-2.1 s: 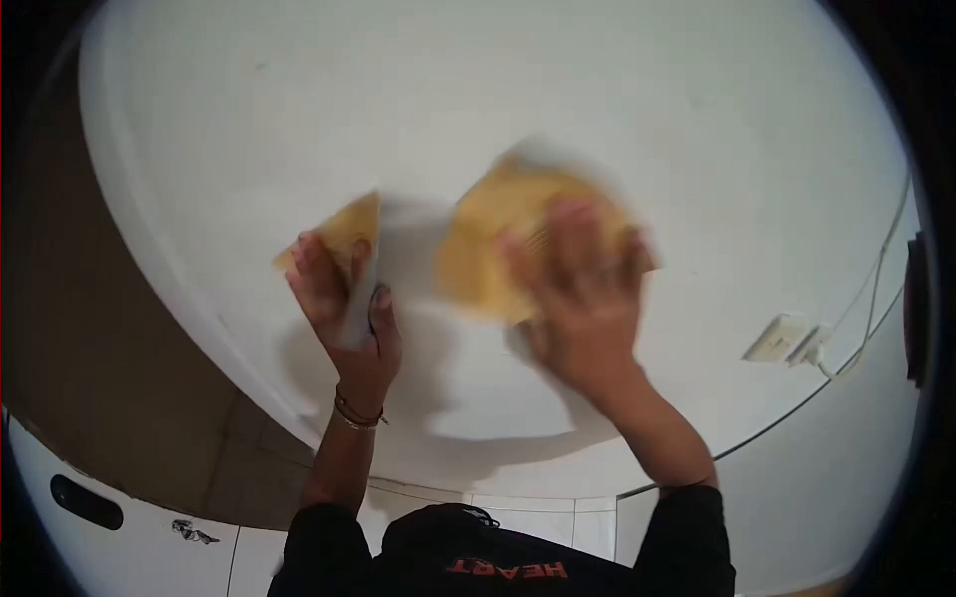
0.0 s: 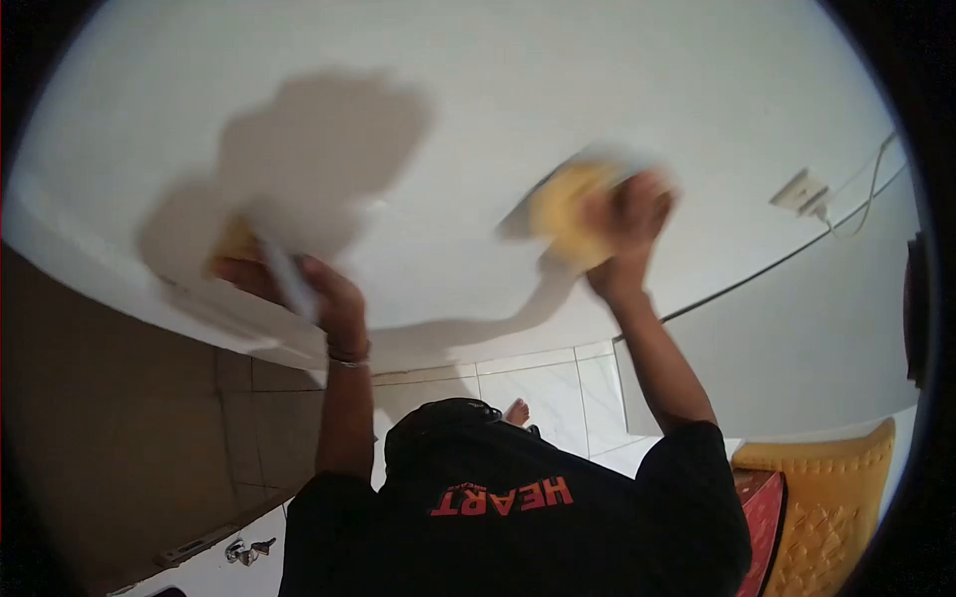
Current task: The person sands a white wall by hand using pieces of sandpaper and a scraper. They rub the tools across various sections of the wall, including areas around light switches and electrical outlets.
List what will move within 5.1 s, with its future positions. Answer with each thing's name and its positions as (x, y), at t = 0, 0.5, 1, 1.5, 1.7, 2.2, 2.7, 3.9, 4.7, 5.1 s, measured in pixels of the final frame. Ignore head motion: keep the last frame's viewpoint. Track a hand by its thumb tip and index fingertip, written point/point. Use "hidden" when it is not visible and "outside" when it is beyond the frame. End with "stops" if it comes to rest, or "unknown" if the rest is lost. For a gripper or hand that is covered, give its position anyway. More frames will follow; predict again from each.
small yellow and gray sandpaper sheet: (261, 264) (417, 231) (517, 266) (445, 287) (373, 295) (241, 305) (236, 275) (590, 259) (541, 239) (569, 229)
large yellow and gray sandpaper sheet: (593, 206) (700, 198) (742, 218) (739, 210) (555, 281) (471, 294) (452, 302) (664, 236) (672, 250) (619, 281)
left hand: (322, 266)/(264, 258) (467, 238)/(409, 229) (537, 260)/(499, 247) (477, 276)/(431, 274) (402, 278)/(386, 284) (284, 287)/(284, 285) (275, 267)/(253, 257) (594, 263)/(571, 245) (564, 265)/(545, 241) (590, 253)/(577, 221)
right hand: (585, 231)/(593, 198) (655, 230)/(670, 204) (699, 233)/(724, 212) (679, 233)/(709, 202) (561, 297)/(562, 261) (488, 303)/(466, 277) (472, 311)/(447, 284) (651, 258)/(676, 229) (646, 267)/(677, 247) (609, 291)/(642, 268)

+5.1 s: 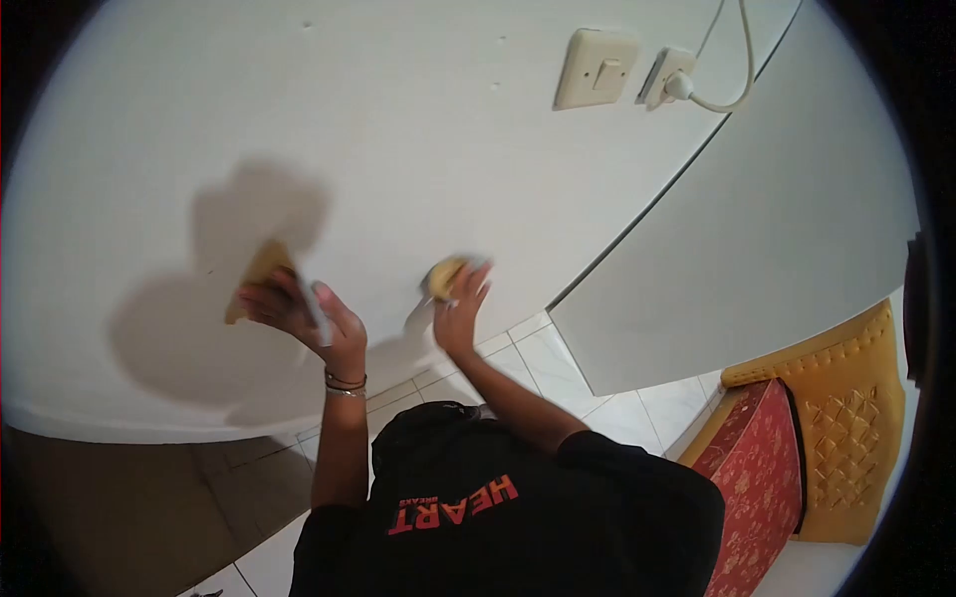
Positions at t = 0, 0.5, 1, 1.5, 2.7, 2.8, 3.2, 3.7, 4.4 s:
small yellow and gray sandpaper sheet: (276, 287) (418, 220) (467, 212) (426, 252) (242, 346) (241, 338) (431, 219) (335, 240) (315, 335)
large yellow and gray sandpaper sheet: (456, 279) (543, 229) (603, 187) (620, 197) (574, 217) (552, 233) (626, 189) (627, 167) (665, 142)
left hand: (324, 294)/(275, 277) (463, 225)/(415, 211) (493, 221)/(466, 207) (454, 259)/(418, 253) (276, 317)/(251, 330) (281, 308)/(253, 320) (480, 217)/(421, 233) (412, 237)/(361, 248) (347, 299)/(334, 299)
right hand: (451, 293)/(476, 255) (528, 234)/(546, 207) (582, 203)/(597, 181) (598, 201)/(598, 198) (553, 227)/(560, 224) (547, 233)/(559, 226) (609, 197)/(620, 192) (609, 178)/(630, 152) (642, 156)/(647, 152)

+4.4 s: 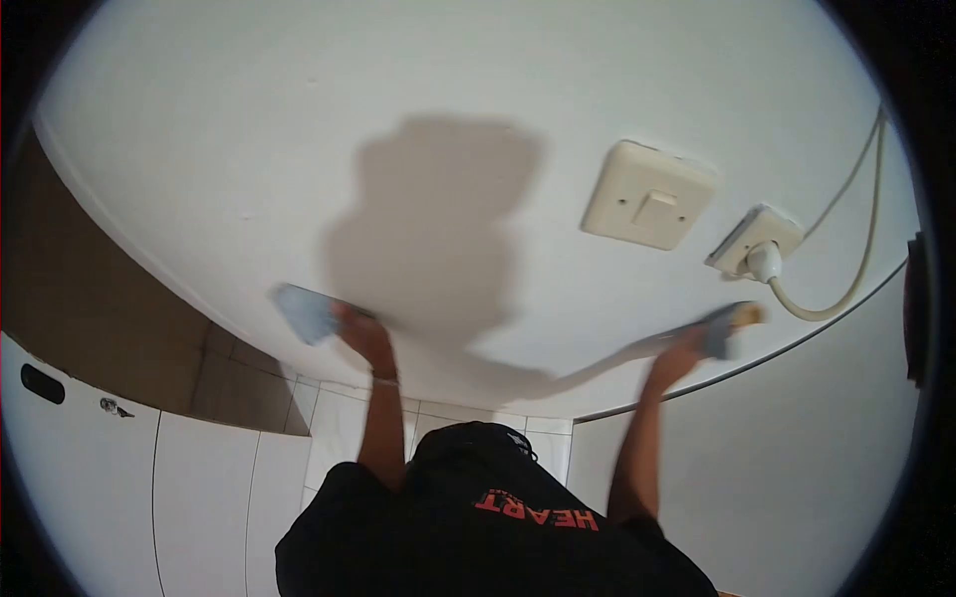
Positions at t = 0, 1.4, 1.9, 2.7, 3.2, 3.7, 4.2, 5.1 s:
small yellow and gray sandpaper sheet: (306, 312) (415, 269) (597, 335) (634, 357) (619, 362) (514, 341) (323, 314) (295, 291)
large yellow and gray sandpaper sheet: (726, 325) (650, 347) (670, 356) (709, 369) (667, 376) (672, 361) (674, 356) (665, 334)
left hand: (339, 303)/(342, 296) (449, 280)/(386, 270) (605, 346)/(598, 324) (626, 378)/(646, 356) (600, 371)/(624, 352) (512, 352)/(508, 327) (344, 325)/(306, 321) (324, 292)/(281, 289)
right hand: (692, 328)/(705, 326) (626, 356)/(656, 332) (651, 363)/(674, 342) (693, 366)/(709, 359) (650, 373)/(670, 367) (644, 356)/(677, 360) (650, 348)/(672, 360) (638, 329)/(640, 320)

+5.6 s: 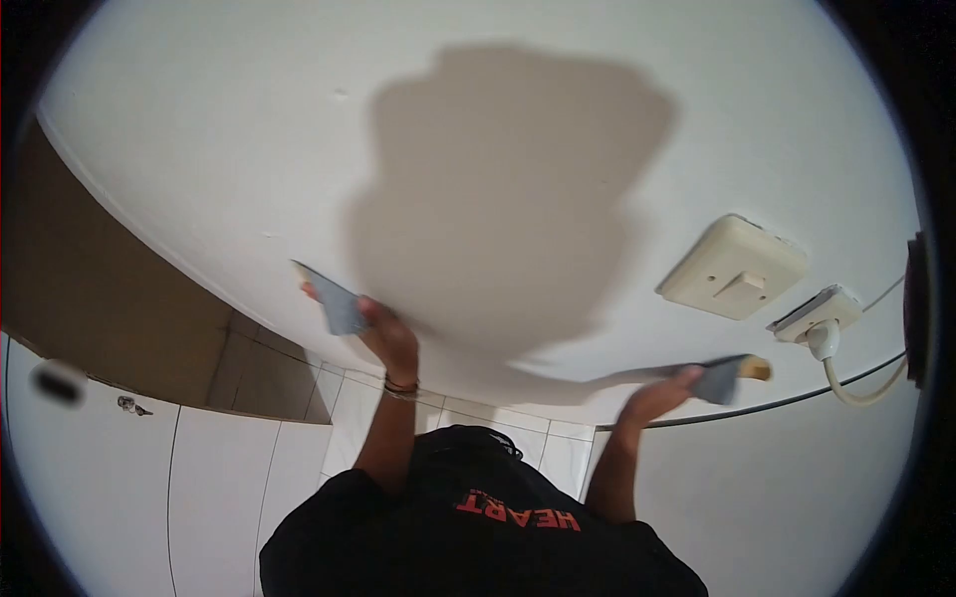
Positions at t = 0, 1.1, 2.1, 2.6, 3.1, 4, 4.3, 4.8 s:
small yellow and gray sandpaper sheet: (332, 300) (194, 257) (202, 245) (194, 250) (189, 254) (149, 227) (105, 201) (123, 190)
large yellow and gray sandpaper sheet: (726, 376) (530, 340) (615, 363) (569, 328) (321, 238) (224, 166) (149, 153) (136, 13)
left hand: (359, 302)/(341, 297) (208, 261)/(185, 250) (220, 247)/(198, 234) unknown
right hand: (694, 367)/(702, 364) (495, 336)/(544, 329) (582, 363)/(624, 359) (505, 325)/(553, 323) (297, 245)/(333, 239) (223, 196)/(249, 177) (169, 188)/(131, 158) (157, 63)/(133, 48)

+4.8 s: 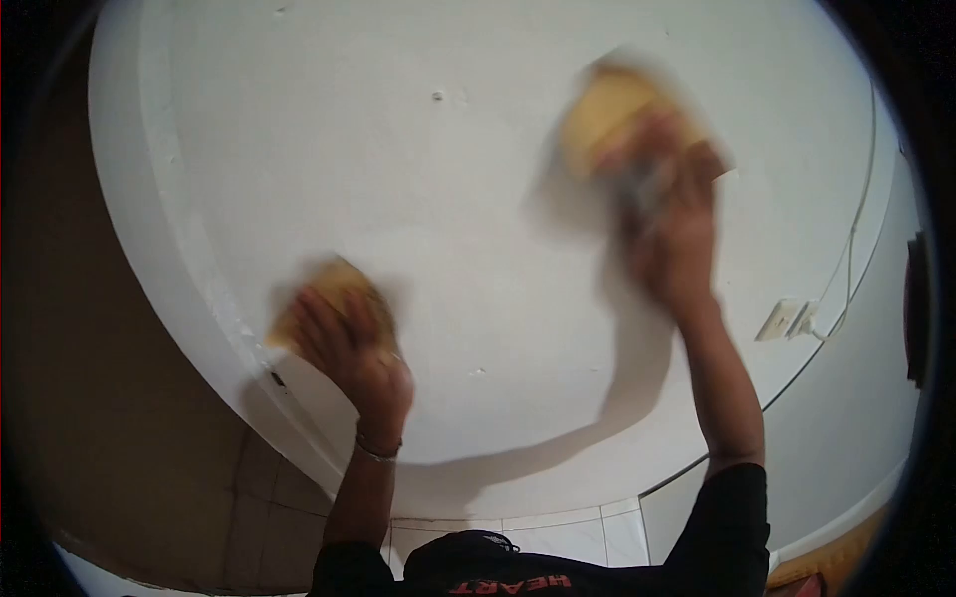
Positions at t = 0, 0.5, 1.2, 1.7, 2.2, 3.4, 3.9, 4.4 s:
small yellow and gray sandpaper sheet: (336, 309) (313, 337) (359, 321) (313, 292) (241, 299) (247, 323) (244, 301) (309, 289)
large yellow and gray sandpaper sheet: (633, 131) (733, 197) (616, 386) (656, 359) (628, 349) (719, 208) (512, 315) (444, 338)
left hand: (394, 319)/(339, 286) (351, 344)/(278, 318) (391, 328)/(323, 294) (347, 295)/(278, 264) (283, 301)/(253, 288) (279, 327)/(242, 311) (293, 309)/(227, 286) (362, 323)/(323, 271)
right hand: (632, 201)/(612, 160) (714, 243)/(715, 209) (618, 397)/(631, 371) (642, 375)/(676, 340) (633, 362)/(620, 346) (690, 258)/(711, 219) (546, 338)/(508, 310) (495, 337)/(440, 312)

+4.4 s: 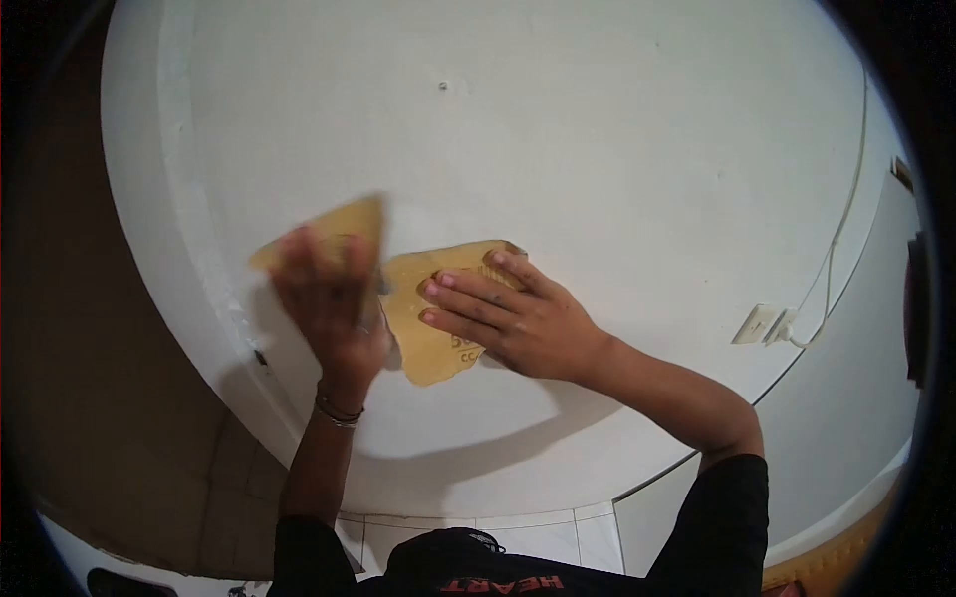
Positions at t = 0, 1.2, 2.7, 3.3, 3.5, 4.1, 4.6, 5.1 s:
small yellow and gray sandpaper sheet: (332, 251) (250, 364) (553, 461) (327, 472) (308, 469) (500, 471) (599, 455) (430, 477)
large yellow and gray sandpaper sheet: (448, 306) (714, 4) (665, 426) (422, 476) (374, 474) (558, 461) (654, 437) (505, 464)
left hand: (376, 287)/(346, 235) (272, 361)/(231, 347) (558, 456)/(544, 453) (334, 467)/(316, 455) (321, 463)/(308, 457) (511, 466)/(495, 460) (604, 454)/(595, 454) (428, 469)/(425, 468)
right hand: (493, 310)/(448, 281) (682, 51)/(692, 21) (677, 420)/(665, 416) (422, 467)/(413, 469) (371, 476)/(370, 485) (566, 451)/(552, 458) (661, 427)/(651, 432) (503, 457)/(506, 473)

